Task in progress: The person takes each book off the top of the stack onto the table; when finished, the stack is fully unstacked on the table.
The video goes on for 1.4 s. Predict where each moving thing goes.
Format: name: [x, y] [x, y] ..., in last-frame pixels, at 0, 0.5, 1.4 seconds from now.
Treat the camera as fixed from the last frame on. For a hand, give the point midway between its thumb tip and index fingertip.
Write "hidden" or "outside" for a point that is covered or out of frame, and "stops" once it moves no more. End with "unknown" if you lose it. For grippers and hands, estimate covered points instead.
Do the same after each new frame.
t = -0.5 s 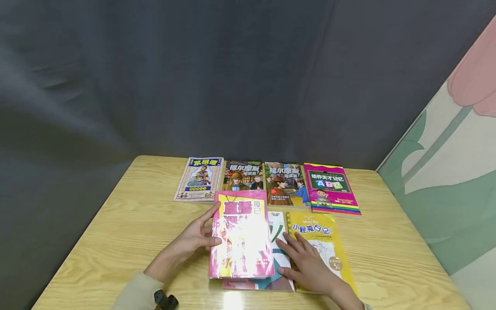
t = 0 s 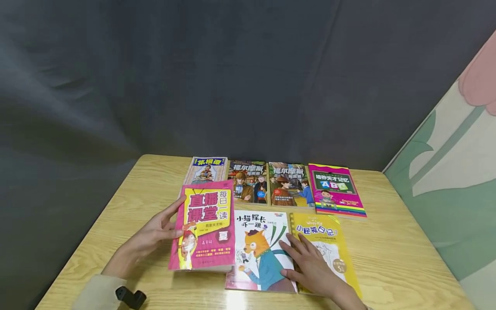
pink book with yellow title panel: [204, 226] [197, 243] [200, 240]
left hand: [191, 213] [185, 228] [194, 226]

